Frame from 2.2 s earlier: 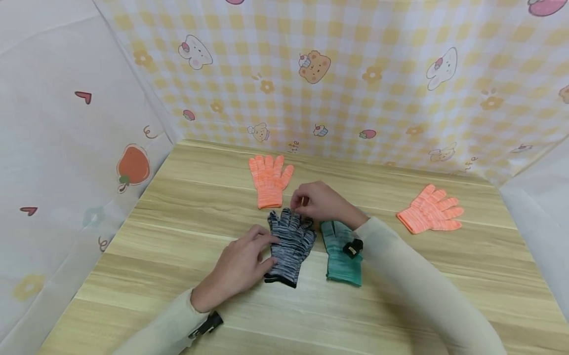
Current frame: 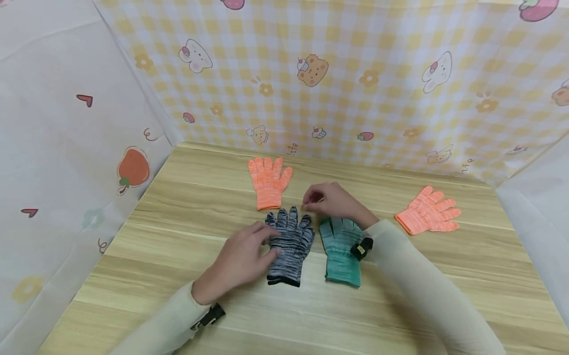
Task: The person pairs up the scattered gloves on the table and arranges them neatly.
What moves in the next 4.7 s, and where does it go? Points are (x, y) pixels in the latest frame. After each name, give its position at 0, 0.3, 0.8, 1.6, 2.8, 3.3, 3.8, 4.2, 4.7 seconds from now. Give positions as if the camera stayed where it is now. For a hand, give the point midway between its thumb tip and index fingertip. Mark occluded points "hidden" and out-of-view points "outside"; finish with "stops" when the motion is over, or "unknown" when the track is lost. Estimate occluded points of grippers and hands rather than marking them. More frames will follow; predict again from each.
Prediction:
orange knit glove: (269, 182) (269, 182) (269, 182) (269, 182) (270, 182) (275, 180) (286, 185) (293, 188) (302, 191)
left hand: (276, 245) (273, 230) (259, 200) (257, 194) (259, 183) (264, 178) (273, 183) (282, 187) (290, 189)
right hand: (301, 207) (308, 184) (310, 171) (289, 173) (281, 176) (283, 175) (294, 169) (302, 166) (313, 163)

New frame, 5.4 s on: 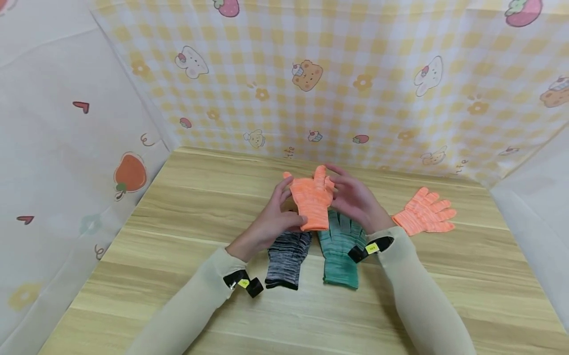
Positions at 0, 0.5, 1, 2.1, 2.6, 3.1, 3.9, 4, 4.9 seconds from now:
orange knit glove: (312, 199) (329, 207) (348, 219) (370, 239) (377, 244) (390, 248) (399, 259) (400, 259) (405, 267)
left hand: (295, 197) (313, 206) (333, 218) (358, 240) (367, 246) (377, 251) (385, 262) (385, 263) (394, 269)
right hand: (325, 169) (346, 177) (365, 190) (386, 208) (393, 217) (403, 224) (408, 234) (409, 236) (415, 245)

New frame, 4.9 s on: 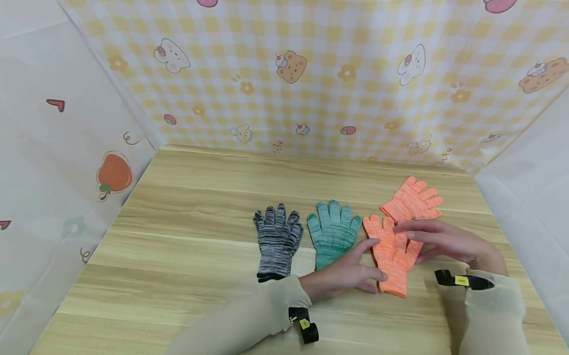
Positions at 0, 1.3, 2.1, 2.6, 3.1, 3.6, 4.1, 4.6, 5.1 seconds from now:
left hand: (382, 258) (385, 263) (384, 262) (384, 237) (394, 215) (395, 205) stops
right hand: (403, 234) (412, 235) (419, 228) (441, 208) (445, 199) (443, 193) (438, 197) (422, 203) (417, 203)

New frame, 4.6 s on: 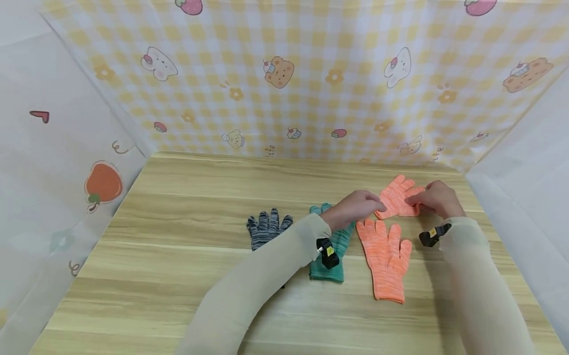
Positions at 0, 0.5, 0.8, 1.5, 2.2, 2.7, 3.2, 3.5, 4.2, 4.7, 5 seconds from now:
orange knit glove: (398, 199) (396, 198) (395, 198) (394, 194) (393, 195) (391, 202) (391, 210) (392, 217) (390, 226) (391, 231) (392, 235)
left hand: (383, 205) (383, 205) (381, 204) (373, 199) (374, 197) (374, 205) (373, 212) (373, 219) (373, 228) (372, 235) (375, 242)
right hand: (414, 203) (410, 203) (407, 199) (409, 190) unknown

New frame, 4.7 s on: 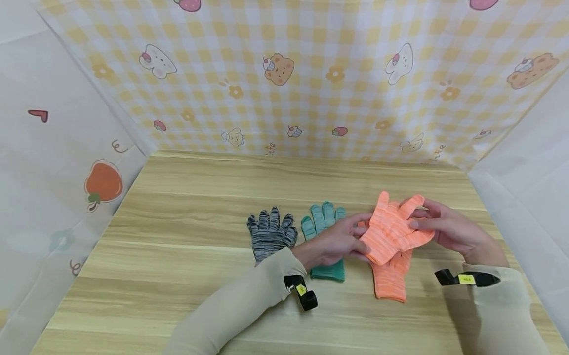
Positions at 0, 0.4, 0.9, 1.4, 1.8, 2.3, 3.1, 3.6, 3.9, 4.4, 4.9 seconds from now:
orange knit glove: (392, 230) (393, 234) (397, 241) (397, 248) (395, 252) (393, 253) (392, 254) stops
left hand: (373, 234) (376, 241) (381, 258) (391, 271) (388, 276) (386, 277) (386, 275) (387, 276) (389, 277) (385, 277) (382, 277)
right hand: (406, 215) (404, 211) (406, 214) (404, 219) (400, 224) (393, 225) (390, 219) (392, 217) (392, 216) (390, 213) (384, 214)

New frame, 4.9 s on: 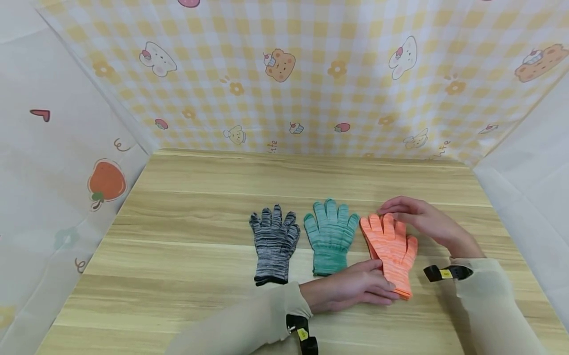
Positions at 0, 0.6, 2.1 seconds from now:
left hand: (385, 275) (381, 278) (399, 300)
right hand: (387, 212) (385, 211) (407, 237)

